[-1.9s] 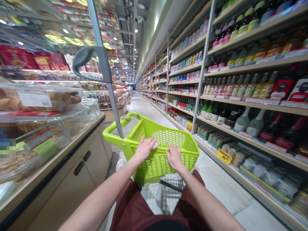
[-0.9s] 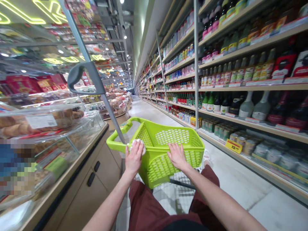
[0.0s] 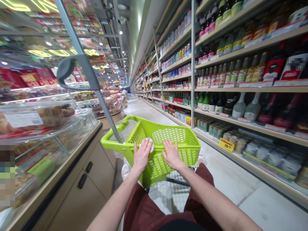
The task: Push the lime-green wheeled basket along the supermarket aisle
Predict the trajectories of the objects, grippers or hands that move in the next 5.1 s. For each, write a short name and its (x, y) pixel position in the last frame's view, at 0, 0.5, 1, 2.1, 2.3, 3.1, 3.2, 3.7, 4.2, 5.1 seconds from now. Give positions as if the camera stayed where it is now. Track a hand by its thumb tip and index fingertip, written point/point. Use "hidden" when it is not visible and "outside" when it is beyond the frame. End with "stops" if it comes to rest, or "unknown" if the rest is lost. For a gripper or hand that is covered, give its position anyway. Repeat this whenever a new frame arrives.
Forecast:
crumpled white wipe: (150, 144) (155, 142) (149, 150) (189, 143) (178, 143) (183, 143) (191, 143) (168, 143) (147, 146) (110, 130)
left hand: (146, 150)/(152, 142) (157, 151)/(161, 143) (148, 153)/(148, 143) (150, 153)/(147, 141) (150, 153)/(147, 141) (152, 155)/(150, 142) (154, 156)/(152, 143) (151, 155)/(151, 143) (141, 153)/(141, 142) (116, 148)/(110, 137)
right hand: (164, 151)/(163, 142) (163, 152)/(160, 142) (149, 152)/(148, 144) (193, 148)/(186, 140) (184, 150)/(177, 141) (189, 150)/(182, 141) (195, 150)/(189, 140) (174, 150)/(167, 141) (153, 150)/(145, 141) (116, 138)/(107, 138)

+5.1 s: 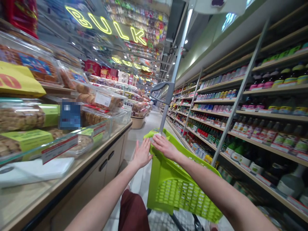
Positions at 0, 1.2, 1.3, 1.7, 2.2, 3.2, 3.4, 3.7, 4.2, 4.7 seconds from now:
crumpled white wipe: (156, 137) (153, 170) (153, 172) (155, 164) (163, 157) (184, 166) (188, 173) (190, 187) (198, 190) (208, 179)
left hand: (152, 154)/(151, 141) (146, 172)/(146, 158) (146, 174)/(147, 159) (149, 175)/(150, 161) (154, 176)/(156, 161) (173, 184)/(177, 169) (178, 186)/(181, 170) (182, 195)/(185, 179) (201, 197)/(200, 197) (198, 198)/(197, 187)
right hand: (158, 145)/(152, 142) (152, 180)/(148, 175) (153, 180)/(148, 175) (155, 175)/(151, 169) (164, 167)/(160, 160) (186, 179)/(181, 171) (190, 186)/(184, 178) (193, 200)/(187, 190) (198, 204)/(197, 189) (210, 194)/(204, 182)

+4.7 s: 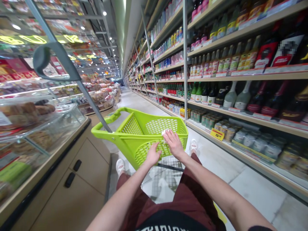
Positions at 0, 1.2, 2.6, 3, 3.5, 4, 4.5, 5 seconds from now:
crumpled white wipe: (165, 133) (184, 135) (166, 147) (161, 139) (153, 136) (146, 138) (143, 145) (140, 147)
left hand: (161, 152)/(160, 144) (170, 154)/(174, 142) (158, 155)/(161, 144) (152, 152)/(154, 141) (146, 152)/(147, 141) (140, 153)/(142, 140) (133, 154)/(135, 142) (128, 157)/(130, 144)
right hand: (169, 143)/(163, 137) (187, 145)/(181, 138) (169, 156)/(163, 151) (163, 149)/(157, 144) (157, 146)/(150, 140) (150, 149)/(142, 143) (147, 152)/(139, 148) (142, 155)/(135, 151)

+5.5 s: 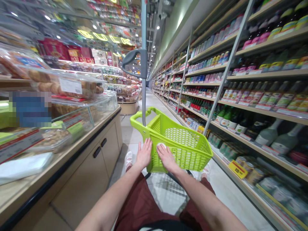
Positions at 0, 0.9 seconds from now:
crumpled white wipe: (160, 146) (147, 129)
left hand: (148, 153)/(152, 142) (140, 146)/(142, 134)
right hand: (161, 155)/(156, 150) (147, 140)/(142, 134)

